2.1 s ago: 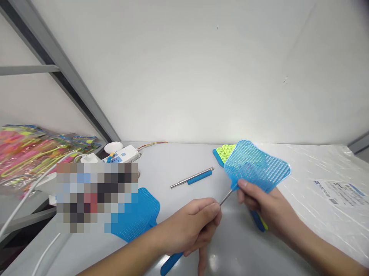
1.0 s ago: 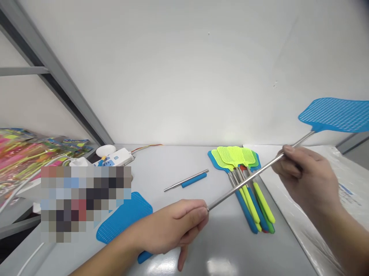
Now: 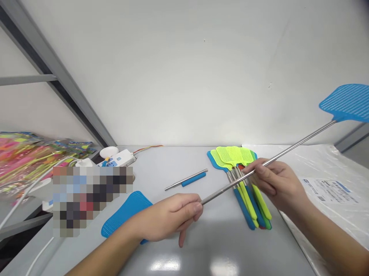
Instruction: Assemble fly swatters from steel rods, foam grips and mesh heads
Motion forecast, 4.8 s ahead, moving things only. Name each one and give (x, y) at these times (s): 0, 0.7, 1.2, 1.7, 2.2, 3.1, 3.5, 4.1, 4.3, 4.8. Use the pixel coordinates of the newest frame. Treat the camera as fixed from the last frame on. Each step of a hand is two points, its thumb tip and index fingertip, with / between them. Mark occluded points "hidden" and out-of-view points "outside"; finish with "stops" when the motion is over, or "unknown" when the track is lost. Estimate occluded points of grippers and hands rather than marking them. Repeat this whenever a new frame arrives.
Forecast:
blue telescopic fly swatter: (268, 163) (276, 153) (285, 155) (290, 152) (298, 149) (293, 152) (283, 150) (273, 153) (260, 159) (261, 167)
left hand: (203, 203)/(192, 222) (198, 200)/(193, 218) (197, 202)/(193, 218) (191, 189)/(188, 198) (189, 182)/(190, 189) (189, 184)/(191, 189) (178, 173)/(178, 182) (177, 168)/(173, 178) (187, 175)/(183, 186) (196, 183)/(192, 196)
right hand: (255, 164)/(244, 171) (264, 153)/(254, 160) (272, 151)/(261, 163) (295, 139)/(292, 150) (284, 144)/(275, 153) (278, 145)/(261, 151) (327, 132)/(316, 141) (301, 137)/(287, 147) (269, 148)/(259, 157) (247, 164)/(234, 173)

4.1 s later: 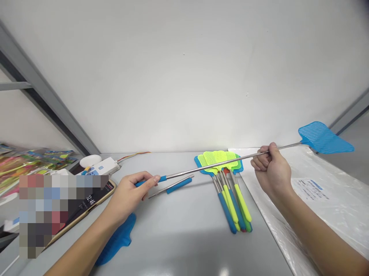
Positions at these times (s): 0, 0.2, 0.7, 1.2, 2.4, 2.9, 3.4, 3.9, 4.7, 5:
blue telescopic fly swatter: (248, 158) (235, 164) (234, 172) (228, 174) (228, 186) (235, 174) (227, 180) (223, 184) (208, 193) (208, 193)
telescopic steel rod: (171, 186) (171, 186) (171, 186) (171, 186) (171, 186) (171, 186) (171, 186) (171, 186) (161, 193) (153, 199)
blue foam grip: (179, 186) (179, 186) (179, 186) (179, 186) (179, 186) (179, 186) (179, 186) (179, 186) (176, 193) (173, 197)
left hand: (159, 176)/(156, 187) (169, 183)/(165, 195) (177, 191)/(175, 204) (180, 190)/(181, 202) (187, 208)/(192, 220) (193, 219)/(197, 227) (191, 221)/(190, 236) (182, 209)/(182, 217) (169, 200)/(170, 197) (174, 201)/(171, 196)
right hand: (272, 142)/(262, 152) (245, 153)/(237, 162) (225, 169)/(214, 179) (222, 172)/(208, 172) (210, 195)/(204, 193) (231, 164)/(241, 181) (227, 168)/(233, 179) (221, 167)/(229, 178) (185, 191)/(181, 190) (183, 194)/(186, 195)

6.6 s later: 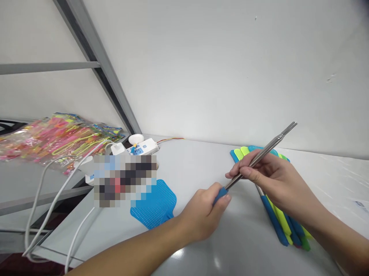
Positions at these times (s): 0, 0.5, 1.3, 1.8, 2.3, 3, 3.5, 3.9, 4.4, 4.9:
telescopic steel rod: (261, 156) (270, 166) (263, 184) (240, 191) (234, 193) (150, 210) (126, 225) (176, 196) (240, 161) (239, 167)
blue foam grip: (220, 195) (223, 200) (222, 195) (222, 193) (223, 194) (174, 242) outside hidden hidden hidden
blue mesh swatter head: (154, 205) (154, 205) (154, 205) (154, 205) (154, 205) (154, 205) (162, 202) (242, 175) (300, 143) (295, 156)
left hand: (228, 196)/(221, 206) (234, 202)/(227, 211) (227, 200)/(226, 199) (223, 201)/(220, 199) (224, 201)/(222, 200) (157, 214)/(163, 215) (141, 223)/(151, 220) (181, 199)/(189, 204) (235, 168)/(227, 177) (231, 174)/(224, 181)
right hand: (240, 168)/(241, 170) (246, 183)/(248, 186) unknown

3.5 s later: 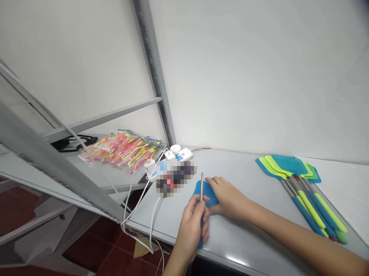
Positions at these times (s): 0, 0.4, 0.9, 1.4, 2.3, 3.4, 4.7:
telescopic steel rod: (202, 195) (228, 185) (269, 165) (265, 171) (281, 179) (281, 175) (320, 212)
blue mesh swatter head: (208, 193) (275, 169) (321, 145) (320, 156) (357, 162) (341, 150) outside
left hand: (205, 199)/(208, 201) (228, 187)/(234, 192) (266, 168)/(260, 175) (264, 173)/(257, 179) (277, 178)/(269, 187) (276, 176)/(270, 185) (297, 229)/(293, 246)
right hand: (209, 212)/(206, 179) (276, 170)/(283, 178) (314, 152)/(312, 168) (314, 163)/(309, 178) (339, 172)/(329, 184) (322, 162)/(324, 178) (344, 189)/(332, 200)

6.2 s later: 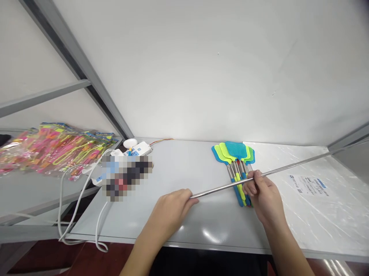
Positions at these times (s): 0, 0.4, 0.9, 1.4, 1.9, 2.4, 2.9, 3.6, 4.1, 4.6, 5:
telescopic steel rod: (254, 178) (247, 180) (256, 185) (214, 192) (201, 189) (191, 187) (205, 187) (225, 186) (237, 167) (241, 167) hidden
blue foam grip: (148, 195) (152, 185) (166, 188) (130, 196) (155, 191) (149, 195) (164, 194) (204, 194) (240, 181) (245, 190) hidden
blue mesh swatter head: (356, 160) (349, 175) (325, 181) (305, 185) (265, 183) (246, 172) (268, 174) (265, 168) (234, 145) (237, 149) (205, 152)
stack of blue and green fly swatters: (238, 169) (238, 169) (238, 169) (238, 169) (238, 169) (238, 169) (238, 169) (238, 169) (238, 169) (239, 168) (213, 169)
left hand: (195, 199)/(188, 207) (147, 183)/(143, 182) (157, 185)/(162, 185) (115, 191)/(123, 195) (145, 189)/(155, 189) (143, 189)/(146, 194) (161, 188)/(163, 194) (205, 193)/(202, 200) (242, 182)/(237, 187) (235, 178)/(234, 181) (205, 182)/(206, 164)
right hand: (257, 171)/(250, 178) (264, 173)/(258, 170) (250, 182)/(245, 181) (286, 181)/(278, 176) (241, 182)/(223, 175) (254, 174)/(252, 168) (269, 177)/(271, 176) (269, 174)/(276, 164) (243, 171)/(241, 166) (239, 168)/(249, 162) (216, 180)/(218, 164)

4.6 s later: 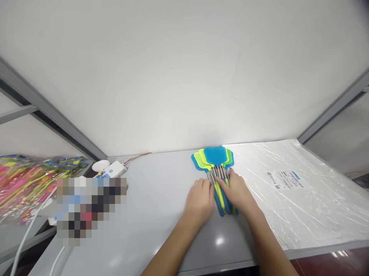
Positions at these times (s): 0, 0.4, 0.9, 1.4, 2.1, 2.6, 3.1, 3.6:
blue mesh swatter head: (215, 156) (184, 163) (145, 171) (144, 169) stops
stack of blue and green fly swatters: (217, 176) (191, 181) (162, 178) (164, 170) stops
left hand: (213, 188)/(214, 191) (184, 198)/(182, 178) (165, 186)/(160, 171) (165, 177)/(163, 164) (195, 198)/(195, 178) (192, 199)/(195, 182) (184, 188)/(188, 186) (172, 182)/(176, 183)
right hand: (217, 176)/(228, 167) (196, 193)/(198, 175) (171, 184)/(160, 174) (175, 175)/(168, 162) (199, 204)/(191, 185) (197, 205)/(192, 184) (196, 197)/(192, 187) (173, 167)/(175, 169)

